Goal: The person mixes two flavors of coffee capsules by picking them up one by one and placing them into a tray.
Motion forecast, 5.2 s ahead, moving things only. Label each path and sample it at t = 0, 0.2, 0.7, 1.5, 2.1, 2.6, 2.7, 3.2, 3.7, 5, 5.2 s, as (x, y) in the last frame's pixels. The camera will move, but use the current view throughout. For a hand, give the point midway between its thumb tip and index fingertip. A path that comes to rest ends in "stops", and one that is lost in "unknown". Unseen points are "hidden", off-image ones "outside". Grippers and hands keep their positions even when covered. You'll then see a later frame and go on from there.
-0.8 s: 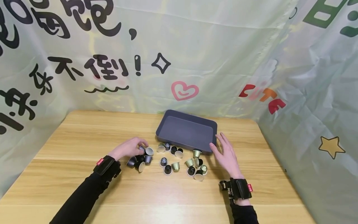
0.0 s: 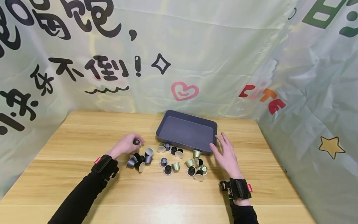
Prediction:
blue-gray coffee capsule: (136, 142) (137, 140) (148, 130) (162, 128) (188, 142) stops
left hand: (144, 147) (145, 144) (156, 134) (168, 131) (166, 131) (149, 142) (145, 144) (137, 150) (140, 154) (141, 156) (142, 157)

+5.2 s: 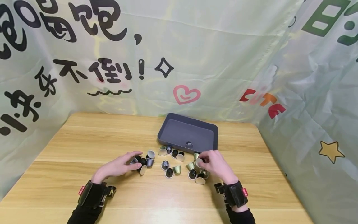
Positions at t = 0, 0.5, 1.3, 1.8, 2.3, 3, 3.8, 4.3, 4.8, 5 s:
black coffee capsule: (201, 162) (199, 148) (200, 136) (200, 140) stops
right hand: (201, 163) (198, 148) (201, 135) (202, 141) (201, 140) (199, 144) (204, 147) (204, 147) unknown

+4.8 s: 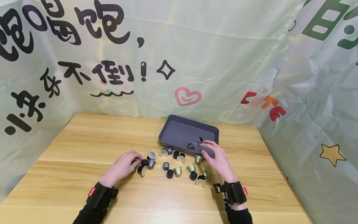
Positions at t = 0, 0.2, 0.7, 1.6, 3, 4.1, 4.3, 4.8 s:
black coffee capsule: (136, 160) (137, 159) (138, 156) (150, 142) (166, 137) (168, 141) stops
left hand: (143, 162) (142, 162) (142, 158) (155, 143) (172, 137) (142, 150) (140, 153) (143, 155)

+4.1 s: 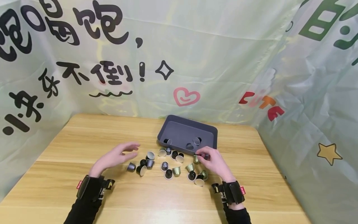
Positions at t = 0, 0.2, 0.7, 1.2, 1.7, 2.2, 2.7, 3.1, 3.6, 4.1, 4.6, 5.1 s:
green coffee capsule: (190, 167) (190, 167) (190, 167) (190, 167) (189, 167) (190, 166) (191, 164) (196, 156) (201, 141) (201, 139) (200, 141) (197, 146)
left hand: (141, 150) (139, 153) (142, 155) stops
right hand: (200, 157) (198, 160) (193, 167) (191, 168) (190, 168) (189, 168) (190, 167) (192, 158) (197, 142) (201, 142) (201, 141) (204, 143)

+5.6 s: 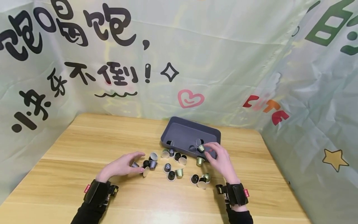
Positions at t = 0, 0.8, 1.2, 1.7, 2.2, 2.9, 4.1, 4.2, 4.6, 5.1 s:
blue-gray coffee capsule: (135, 166) (135, 166) (135, 166) (134, 169) (133, 168) (131, 165) (147, 142) (150, 140) (160, 133) (170, 131)
left hand: (146, 163) (144, 168) (141, 170) (138, 172) (136, 174) (135, 171) (153, 144) (156, 142) (166, 136) (174, 133)

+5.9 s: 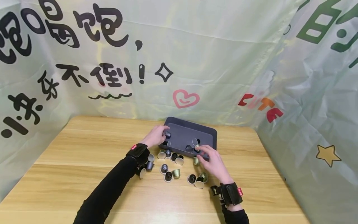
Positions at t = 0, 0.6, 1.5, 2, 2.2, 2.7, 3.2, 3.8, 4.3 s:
left hand: (169, 133) (154, 140) (148, 156) (150, 157) stops
right hand: (200, 154) (200, 158) (197, 174) (193, 177) (192, 178) (191, 181) (191, 182) (191, 179) (191, 176)

